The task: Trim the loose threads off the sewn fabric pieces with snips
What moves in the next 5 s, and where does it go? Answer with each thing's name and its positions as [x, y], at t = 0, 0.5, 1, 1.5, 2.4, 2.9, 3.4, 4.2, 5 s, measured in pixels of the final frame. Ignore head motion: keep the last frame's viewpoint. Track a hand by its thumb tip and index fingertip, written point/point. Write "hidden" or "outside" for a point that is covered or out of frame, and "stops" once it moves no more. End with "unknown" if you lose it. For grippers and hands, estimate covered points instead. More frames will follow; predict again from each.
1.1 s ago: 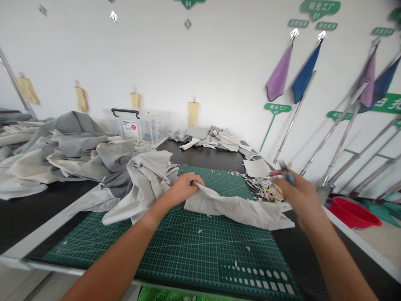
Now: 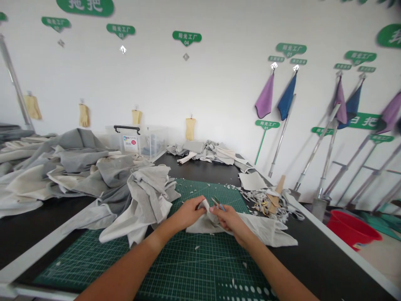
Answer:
left hand: [203, 210]/[205, 210] [207, 211]/[213, 212] [205, 211]/[205, 214] [210, 208]/[208, 213] [205, 204]/[207, 209] [203, 205]/[206, 209] [210, 213]/[213, 208] [210, 210]/[208, 213] [103, 173]/[101, 166]

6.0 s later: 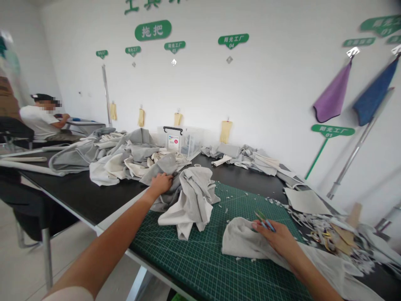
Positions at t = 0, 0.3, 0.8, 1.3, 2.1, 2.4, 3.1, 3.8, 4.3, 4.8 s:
bunch of pale grey and white fabric: [193, 199] [211, 214] [210, 212] [210, 212] [210, 212] [210, 212] [202, 197] [196, 193] stops
dark grey fabric piece: [167, 192] [184, 203] [179, 197] [179, 197] [179, 197] [176, 194] [171, 188] stops
mid-grey fabric piece: [161, 167] [166, 171] [163, 171] [153, 167] [146, 171] stops
left hand: [172, 179]/[173, 177] [186, 186]/[188, 184] [186, 181]/[192, 175] [168, 177]/[168, 175] [170, 178]/[173, 174] unknown
right hand: [254, 223]/[252, 226] [254, 224]/[252, 227] [254, 224]/[252, 228] [255, 225]/[254, 228] [255, 224]/[253, 227] [255, 224]/[253, 227] [257, 225]/[255, 230] [259, 221]/[257, 224] [262, 218]/[256, 228] [264, 218]/[263, 232]

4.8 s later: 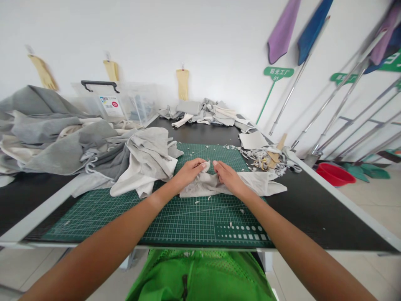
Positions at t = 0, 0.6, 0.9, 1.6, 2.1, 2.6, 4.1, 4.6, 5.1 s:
left hand: [208, 164]/[209, 167] [205, 164]/[205, 165] [205, 163]/[207, 166] [206, 166]/[202, 164] [205, 166]/[200, 164] [204, 167]/[195, 164] stops
right hand: [216, 162]/[217, 174] [213, 162]/[215, 174] [212, 164]/[215, 175] [210, 167]/[214, 177] [209, 168]/[215, 177] [209, 168]/[215, 177] [208, 166]/[208, 171] stops

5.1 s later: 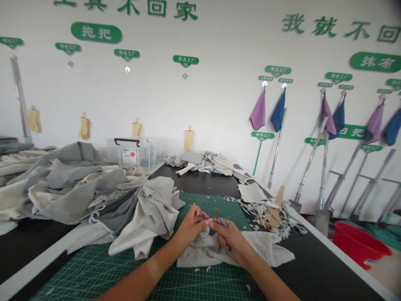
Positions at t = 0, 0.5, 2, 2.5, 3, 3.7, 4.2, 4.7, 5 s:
light grey fabric panel: [237, 248] [234, 248] [205, 188] [214, 175] [226, 181] [219, 261] [219, 278] [218, 288] [218, 288]
blue-handled thread snips: [221, 219] [226, 214] [287, 143] [310, 132] [271, 176] [246, 204] [217, 215] [220, 216] [216, 214]
left hand: [210, 221]/[199, 217] [205, 241]/[206, 239] [201, 126]/[207, 136] [177, 131]/[187, 138] [162, 105]/[184, 108] [203, 201]/[201, 210] [208, 212]/[209, 212] [206, 212]/[206, 212] [208, 213]/[209, 214]
right hand: [211, 222]/[210, 224] [215, 216]/[221, 223] [270, 156]/[280, 159] [285, 146]/[298, 151] unknown

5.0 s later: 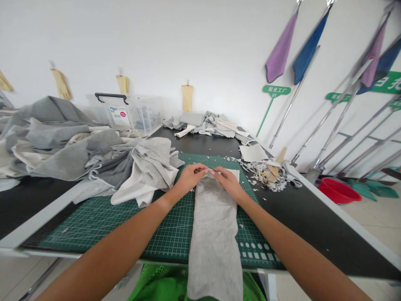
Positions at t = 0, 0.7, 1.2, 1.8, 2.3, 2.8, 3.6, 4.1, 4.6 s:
light grey fabric panel: [214, 227] [214, 227] [215, 228] [215, 227] [214, 227] [214, 220] [230, 157] [230, 212] [232, 209]
blue-handled thread snips: [216, 171] [214, 171] [213, 171] [212, 172] [217, 174] [236, 159] [377, 111] [324, 168] [261, 172]
left hand: [207, 171]/[209, 171] [208, 171]/[209, 172] [208, 171]/[210, 172] [209, 173]/[211, 175] [209, 173]/[210, 173] [210, 176]/[207, 179] [186, 156]/[187, 157] unknown

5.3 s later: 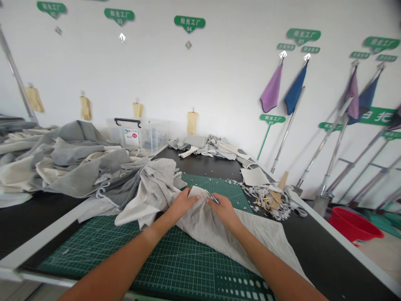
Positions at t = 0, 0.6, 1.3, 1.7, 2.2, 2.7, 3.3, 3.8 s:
left hand: [200, 196]/[198, 194] [204, 205]/[203, 207] [200, 206]/[206, 207] [198, 209]/[199, 212] [201, 198]/[199, 202] [205, 201]/[205, 207] [200, 196]/[203, 200] [206, 200]/[206, 202]
right hand: [208, 199]/[212, 207] [206, 199]/[203, 200] [207, 198]/[207, 202] [206, 199]/[206, 203] [207, 199]/[207, 203] [206, 198]/[205, 197] [209, 196]/[209, 197] [207, 198]/[209, 201]

